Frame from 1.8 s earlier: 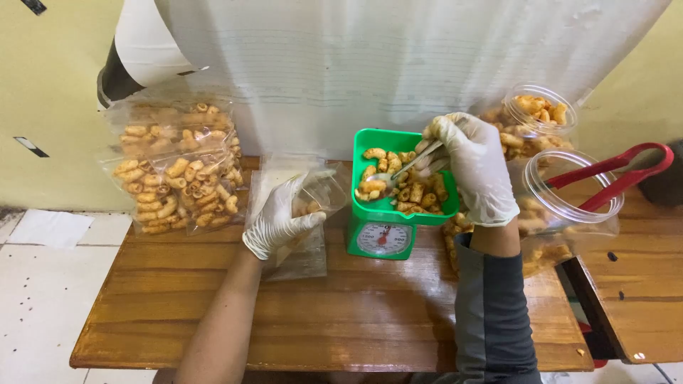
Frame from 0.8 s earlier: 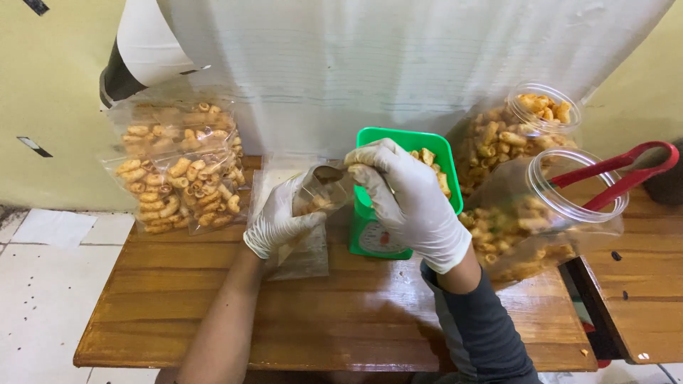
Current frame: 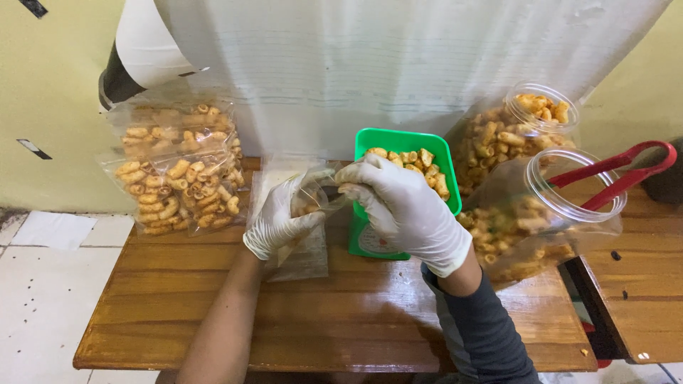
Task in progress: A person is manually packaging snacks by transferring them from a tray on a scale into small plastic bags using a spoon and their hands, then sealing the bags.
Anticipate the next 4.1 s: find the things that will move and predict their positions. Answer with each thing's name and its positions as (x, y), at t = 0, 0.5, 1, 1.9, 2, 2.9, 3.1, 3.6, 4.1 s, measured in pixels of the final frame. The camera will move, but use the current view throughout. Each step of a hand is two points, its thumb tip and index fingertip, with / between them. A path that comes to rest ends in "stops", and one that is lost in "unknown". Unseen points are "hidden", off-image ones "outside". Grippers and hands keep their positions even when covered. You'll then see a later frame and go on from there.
metal spoon: (333, 192) (357, 170) (408, 135) (406, 151) (405, 148) (328, 191) (338, 194) (446, 141) (433, 175)
left hand: (329, 218)/(329, 172) (332, 214)/(329, 178) (334, 213)/(330, 181) (331, 216)/(331, 175) (332, 216)/(330, 175) (328, 218)/(328, 180) (327, 217)/(326, 186) (321, 213)/(329, 174) (323, 214)/(331, 174)
right hand: (348, 187)/(341, 186) (404, 161)/(390, 161) (442, 110)/(433, 118) (455, 105)/(446, 118) (461, 101)/(452, 117) (344, 196)/(340, 194) (361, 190)/(353, 194) (513, 112)/(497, 120) (477, 130)/(462, 147)

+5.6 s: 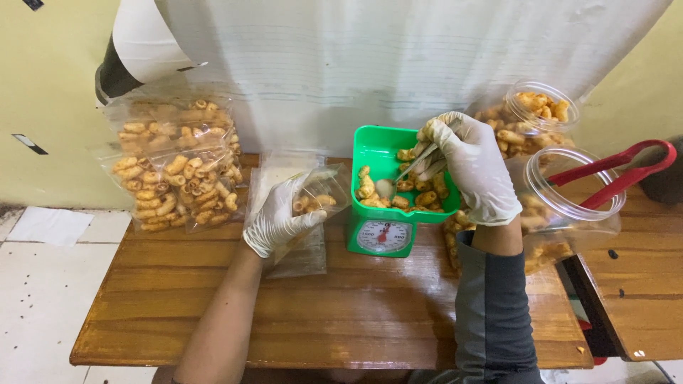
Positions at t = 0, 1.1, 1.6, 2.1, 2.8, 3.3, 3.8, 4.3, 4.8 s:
metal spoon: (401, 176) (406, 163) (389, 148) (352, 171) (324, 189) (324, 184) (327, 185) (315, 190) (320, 189)
small clear plastic bag: (313, 203) (314, 204) (311, 204) (305, 204) (302, 206) (302, 206) (302, 209) (301, 216) (300, 216)
left hand: (332, 220)/(331, 174) (334, 217)/(334, 176) (324, 222)/(329, 174) (310, 215)/(322, 175) (317, 217)/(333, 173) (314, 224)/(330, 175) (311, 216)/(324, 172) (304, 209)/(327, 164) (303, 206)/(323, 166)
right hand: (427, 124)/(421, 140) (448, 112)/(439, 125) (453, 106)/(433, 118) (391, 172)/(370, 166) (344, 185)/(335, 185) (354, 173)/(341, 170) (356, 165)/(348, 169) (329, 186)/(325, 190) (342, 182)/(335, 186)

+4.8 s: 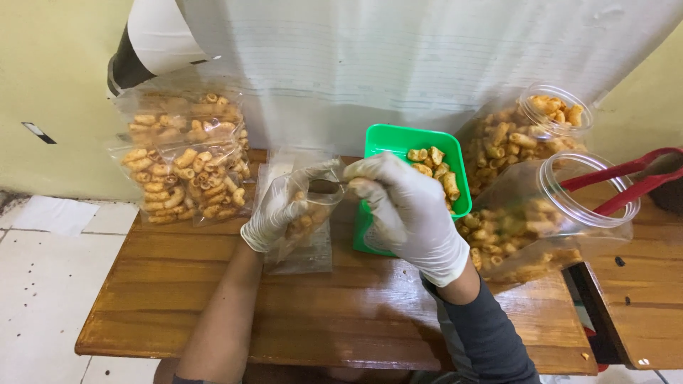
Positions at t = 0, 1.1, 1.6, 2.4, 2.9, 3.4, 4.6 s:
metal spoon: (333, 186) (321, 191) (334, 184) (321, 201) (345, 181) (469, 133) (418, 164)
small clear plastic bag: (309, 212) (307, 215) (311, 212) (313, 221) (318, 214) (310, 198) (315, 202)
left hand: (313, 203)/(334, 163) (328, 206)/(341, 166) (322, 204)/(345, 169) (314, 213)/(343, 168) (310, 207)/(343, 164) (318, 201)/(324, 152) (332, 200)/(334, 161)
right hand: (355, 180)/(348, 184) (333, 191)/(332, 191) (353, 179)/(345, 181) (333, 192)/(330, 190) (379, 160)/(367, 165) (497, 115)/(492, 116) (458, 118)/(450, 131)

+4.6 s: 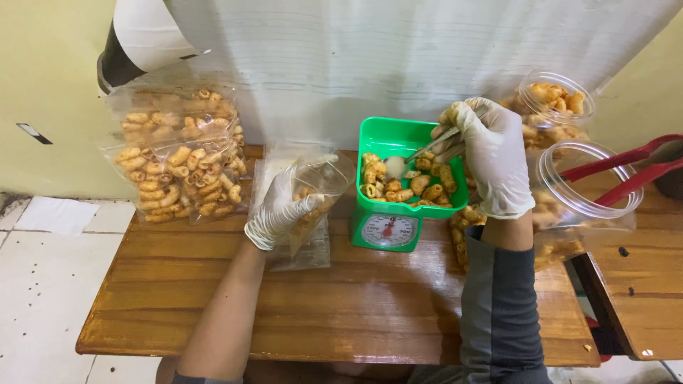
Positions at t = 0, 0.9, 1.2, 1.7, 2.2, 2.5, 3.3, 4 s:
metal spoon: (414, 157) (410, 158) (411, 154) (412, 155) (385, 147) (322, 169) (318, 194) (413, 148)
small clear plastic bag: (311, 198) (313, 199) (314, 199) (315, 198) (309, 198) (306, 203) (304, 205) (297, 194)
left hand: (328, 196)/(329, 156) (333, 199)/(334, 164) (331, 207)/(335, 164) (335, 210)/(337, 172) (328, 210)/(336, 171) (317, 203)/(333, 180) (334, 217)/(341, 174) (306, 207)/(319, 152)
right hand: (453, 108)/(445, 122) (445, 114)/(438, 126) (445, 110)/(440, 120) (446, 110)/(440, 121) (435, 106)/(420, 117) (344, 181)/(336, 176) (330, 196)/(329, 196) (471, 134)/(455, 134)

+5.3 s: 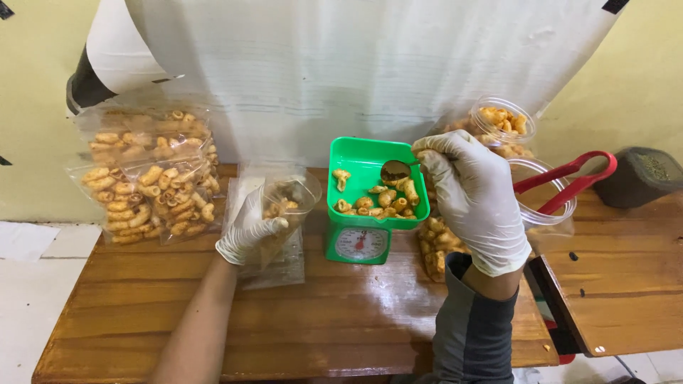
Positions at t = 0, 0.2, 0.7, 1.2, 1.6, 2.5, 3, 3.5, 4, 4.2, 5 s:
metal spoon: (407, 167) (410, 165) (370, 166) (404, 164) (396, 183) (444, 162) (420, 153) (417, 156) (416, 162) (409, 161) (378, 164)
small clear plastic bag: (283, 210) (283, 210) (251, 229) (279, 212) (281, 206) (286, 213) (289, 211) (291, 211) (286, 211) (281, 210) (291, 213)
left hand: (287, 221)/(301, 183) (286, 217)/(299, 185) (301, 222)/(303, 190) (284, 215)/(292, 183) (287, 205)/(291, 175) (307, 212)/(301, 181) (309, 214)/(305, 186) (312, 216)/(306, 181) (303, 207)/(298, 177) (294, 210)/(295, 179) (308, 216)/(307, 187)
right hand: (426, 152)/(416, 151) (425, 153)/(416, 151) (419, 165)/(387, 153) (424, 165)/(411, 155) (422, 227)/(405, 203) (491, 136)/(477, 133) (450, 131)/(437, 136) (440, 131)/(429, 135) (456, 116)/(440, 129) (445, 115)/(431, 128) (407, 122)/(397, 133)

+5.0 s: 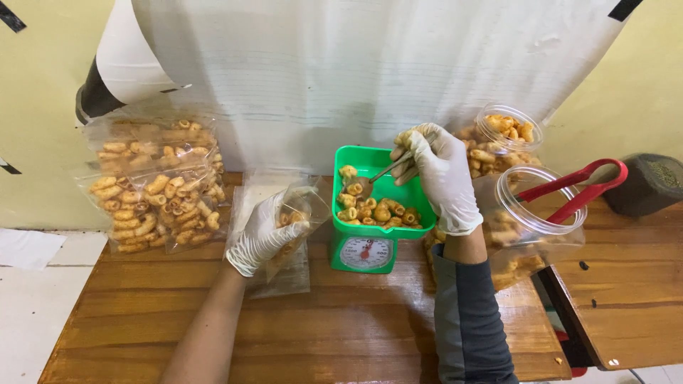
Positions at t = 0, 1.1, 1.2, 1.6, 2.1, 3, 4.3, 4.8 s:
metal spoon: (382, 173) (346, 178) (324, 191) (326, 213) (317, 216) (392, 168) (380, 180) (390, 168)
small clear plastic bag: (295, 222) (295, 226) (295, 226) (291, 235) (292, 236) (296, 224) stops
left hand: (311, 225)/(311, 196) (311, 229)/(314, 197) (314, 227)/(316, 199) (304, 237)/(324, 207) (303, 242)/(326, 207) (313, 233)/(314, 205) (316, 228)/(313, 202) (316, 230)/(315, 199)
right hand: (410, 131)/(400, 142) (374, 153)/(362, 158) (346, 178)/(335, 178) (348, 198)/(336, 201) (337, 211)/(325, 210) (434, 150)/(417, 151) (406, 135)/(399, 151) (427, 125)/(416, 138)

